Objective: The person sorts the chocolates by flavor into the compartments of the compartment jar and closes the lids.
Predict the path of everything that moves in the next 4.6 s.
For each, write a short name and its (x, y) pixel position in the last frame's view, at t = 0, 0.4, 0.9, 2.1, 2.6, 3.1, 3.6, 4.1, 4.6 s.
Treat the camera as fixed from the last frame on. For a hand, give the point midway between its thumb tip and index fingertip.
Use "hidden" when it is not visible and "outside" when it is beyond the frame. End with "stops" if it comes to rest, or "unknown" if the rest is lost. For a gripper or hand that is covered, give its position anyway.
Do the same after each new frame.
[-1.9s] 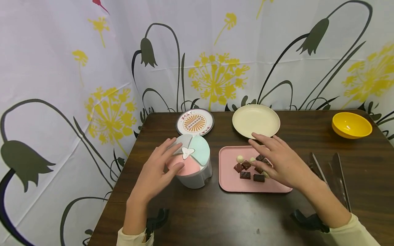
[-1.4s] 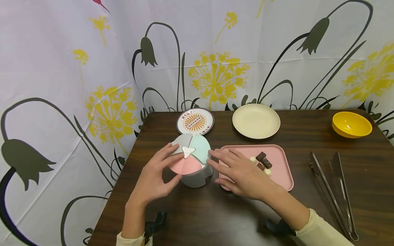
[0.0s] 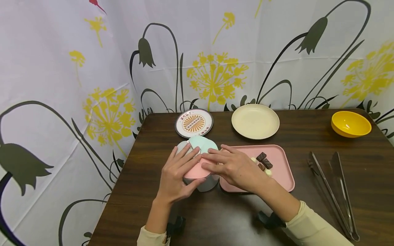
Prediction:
metal tongs: (336, 195) (336, 195) (336, 195) (336, 195) (336, 195) (338, 189) (341, 187) (320, 176) (290, 166)
pink jar lid: (196, 170) (197, 168) (196, 164) (196, 157) (197, 157) (197, 157) (197, 156) (197, 156) hidden
left hand: (195, 165) (195, 163) (194, 160) (191, 155) stops
right hand: (201, 168) (201, 165) (198, 158) (249, 151) (322, 168) (325, 182) (328, 181) (305, 172) (274, 163)

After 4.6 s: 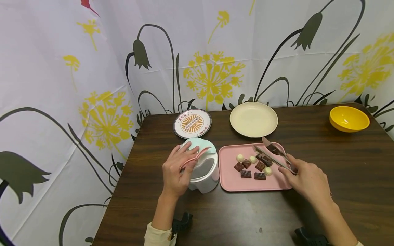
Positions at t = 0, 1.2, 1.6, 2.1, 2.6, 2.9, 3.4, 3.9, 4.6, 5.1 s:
metal tongs: (288, 164) (283, 162) (285, 161) (285, 160) (287, 161) (288, 161) (289, 160) (278, 157) (237, 172) (236, 174)
dark rectangular chocolate: (260, 156) (258, 152) (258, 147) (266, 148) (267, 149) (266, 149) (264, 144) (244, 139) (206, 164) (201, 169)
right hand: (273, 160) (269, 158) (270, 157) (273, 157) (277, 158) (277, 159) (276, 156) (265, 157) (230, 173) (228, 175)

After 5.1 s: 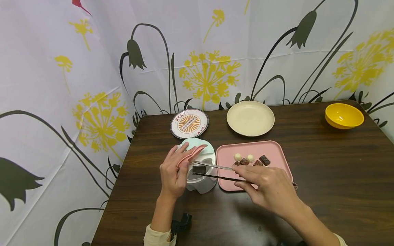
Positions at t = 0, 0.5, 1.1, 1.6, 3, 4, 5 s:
metal tongs: (234, 174) (239, 174) (274, 167) (294, 168) (293, 171) (258, 167) (231, 175)
dark rectangular chocolate: (265, 160) (265, 160) (265, 160) (265, 160) (266, 157) (226, 155) (200, 171)
right hand: (226, 175) (229, 175) (262, 166) (281, 165) (279, 168) (251, 166) (223, 175)

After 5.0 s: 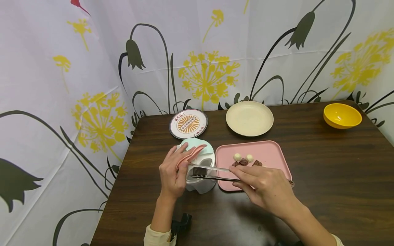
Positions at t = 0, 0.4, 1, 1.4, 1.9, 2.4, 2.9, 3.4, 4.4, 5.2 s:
metal tongs: (231, 175) (235, 173) (246, 168) (269, 173) (285, 182) (283, 182) (284, 181) (286, 176) (249, 166) (269, 179)
dark rectangular chocolate: (257, 175) (257, 175) (257, 175) (257, 175) (257, 175) (257, 175) (258, 174) (256, 168) (217, 164) (240, 184)
right hand: (223, 175) (226, 173) (237, 167) (257, 170) (274, 182) (272, 181) (274, 181) (275, 177) (241, 168) (255, 179)

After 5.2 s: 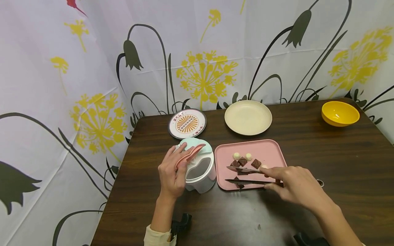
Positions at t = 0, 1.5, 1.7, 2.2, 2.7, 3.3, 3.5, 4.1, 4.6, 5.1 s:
metal tongs: (268, 178) (269, 180) (271, 177) (259, 164) (235, 167) (233, 167) (238, 167) (270, 172) (273, 176) (272, 175)
dark rectangular chocolate: (239, 183) (238, 179) (238, 173) (222, 160) (202, 165) hidden hidden hidden hidden hidden
right hand: (253, 178) (256, 180) (257, 176) (250, 166) (228, 168) (225, 168) (228, 167) (256, 171) (260, 176) (260, 175)

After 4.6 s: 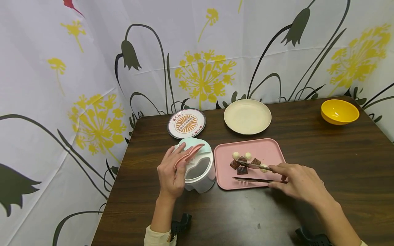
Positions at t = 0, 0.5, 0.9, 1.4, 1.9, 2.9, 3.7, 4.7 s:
metal tongs: (272, 175) (272, 175) (273, 174) (273, 173) (270, 165) (237, 166) (239, 165) (298, 159)
dark rectangular chocolate: (242, 171) (242, 171) (242, 168) (241, 166) (232, 159) (201, 168) hidden hidden
right hand: (259, 175) (259, 174) (261, 173) (262, 173) (260, 167) (229, 166) (229, 166) (284, 158)

